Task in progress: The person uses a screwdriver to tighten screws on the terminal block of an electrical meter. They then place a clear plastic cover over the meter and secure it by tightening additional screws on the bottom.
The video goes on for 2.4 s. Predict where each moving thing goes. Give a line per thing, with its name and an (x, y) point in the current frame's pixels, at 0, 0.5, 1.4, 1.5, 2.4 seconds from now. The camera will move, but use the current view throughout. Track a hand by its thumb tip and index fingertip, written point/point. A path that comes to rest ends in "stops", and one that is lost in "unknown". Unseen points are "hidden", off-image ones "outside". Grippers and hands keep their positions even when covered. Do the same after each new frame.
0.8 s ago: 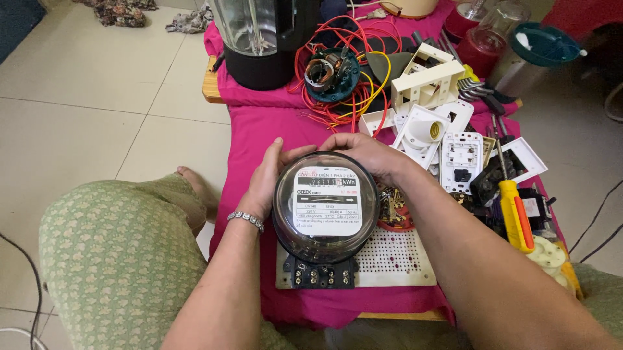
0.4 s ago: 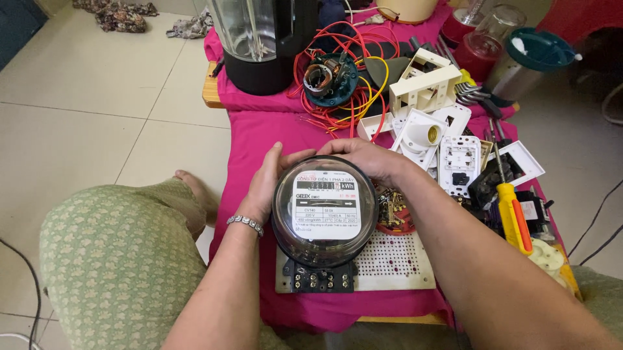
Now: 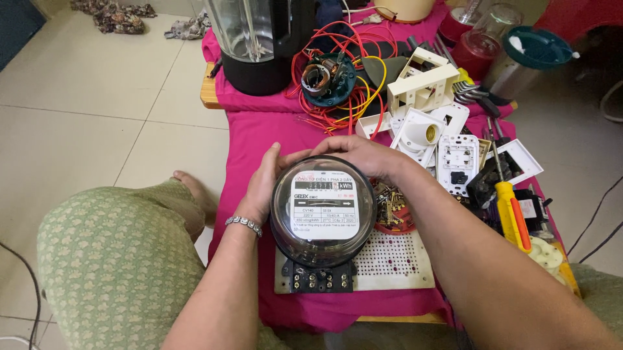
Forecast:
left hand: (271, 147)/(305, 152) (272, 146)/(307, 151) (277, 142)/(311, 153) (279, 141)/(308, 155) (320, 161)/(322, 153)
right hand: (319, 164)/(313, 159) (318, 165)/(314, 164) (330, 162)/(325, 158) (336, 161)/(332, 158) (352, 160)/(342, 162)

